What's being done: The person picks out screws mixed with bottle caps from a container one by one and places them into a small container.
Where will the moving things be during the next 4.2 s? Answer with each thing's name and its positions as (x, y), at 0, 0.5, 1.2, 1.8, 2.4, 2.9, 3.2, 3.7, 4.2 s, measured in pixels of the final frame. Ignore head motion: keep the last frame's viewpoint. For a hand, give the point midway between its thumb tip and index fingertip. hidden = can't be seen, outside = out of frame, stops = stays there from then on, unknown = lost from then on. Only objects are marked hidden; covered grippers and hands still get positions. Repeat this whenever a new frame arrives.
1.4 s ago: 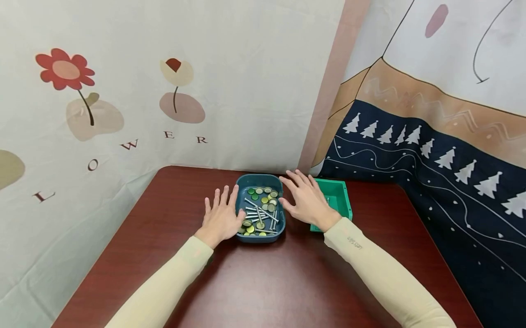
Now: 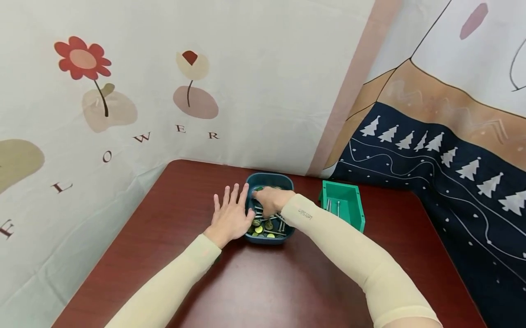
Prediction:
long silver screw: hidden hidden (270, 204) (277, 200) (288, 196) (305, 194) (317, 194) (335, 196) (338, 204)
right hand: (249, 205) (250, 204) (262, 203) (269, 197) (279, 186) (293, 183) (305, 183) (323, 185) (327, 193)

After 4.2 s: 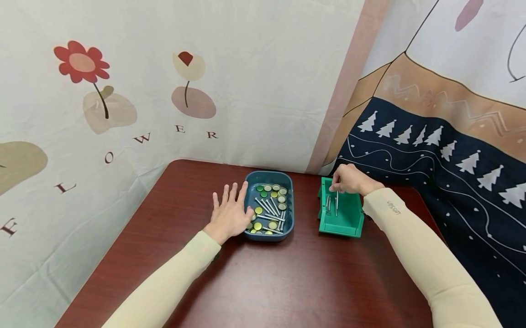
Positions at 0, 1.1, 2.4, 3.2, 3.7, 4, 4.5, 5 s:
right hand: (325, 190) (324, 185) (281, 181) (256, 196) (257, 204) stops

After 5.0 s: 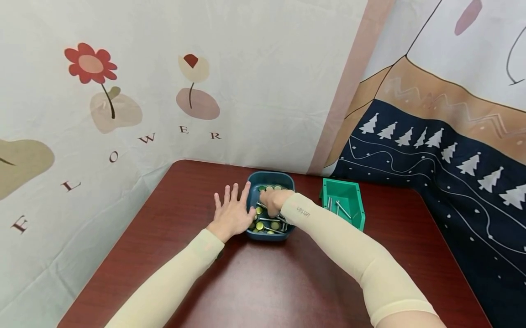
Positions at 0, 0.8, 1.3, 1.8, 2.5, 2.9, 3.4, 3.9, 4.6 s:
long silver screw: hidden (272, 202) (278, 199) (286, 197) (302, 192) (312, 191) (323, 191) (332, 193) (338, 199)
right hand: (258, 203) (260, 202) (263, 198) (269, 196) (286, 191) (297, 190) (308, 189) (317, 189) (325, 194)

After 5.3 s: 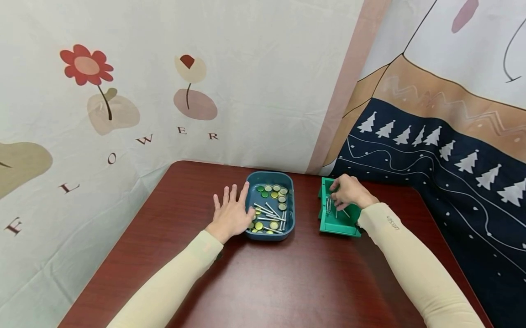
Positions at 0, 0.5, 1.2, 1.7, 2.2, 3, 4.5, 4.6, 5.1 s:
right hand: (323, 194) (325, 188) (319, 179) (306, 178) (288, 182) (261, 197) (252, 211) stops

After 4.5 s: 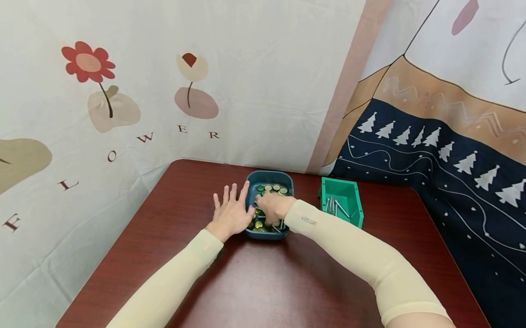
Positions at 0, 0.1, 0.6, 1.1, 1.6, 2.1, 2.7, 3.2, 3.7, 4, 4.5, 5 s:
long silver screw: hidden hidden hidden (271, 200) (278, 196) (286, 195) (295, 197) (306, 197) (317, 198) (326, 198) (336, 199) (339, 203)
right hand: (252, 210) (253, 209) (255, 210) (258, 202) (263, 193) (268, 192) (279, 192) (291, 192) (302, 192) (310, 192) (322, 192) (325, 192)

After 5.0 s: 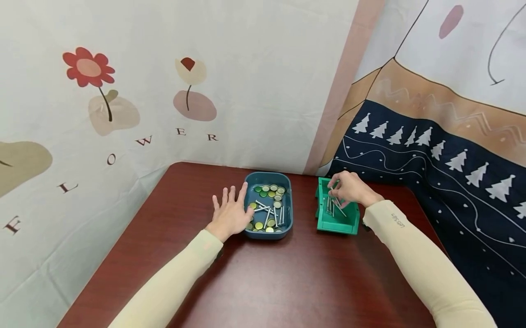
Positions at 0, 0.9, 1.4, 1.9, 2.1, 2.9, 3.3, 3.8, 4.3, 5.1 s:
right hand: (322, 192) (322, 190) (322, 185) (310, 181) (302, 180) (277, 186) (264, 194) (251, 205) (252, 208) (257, 211)

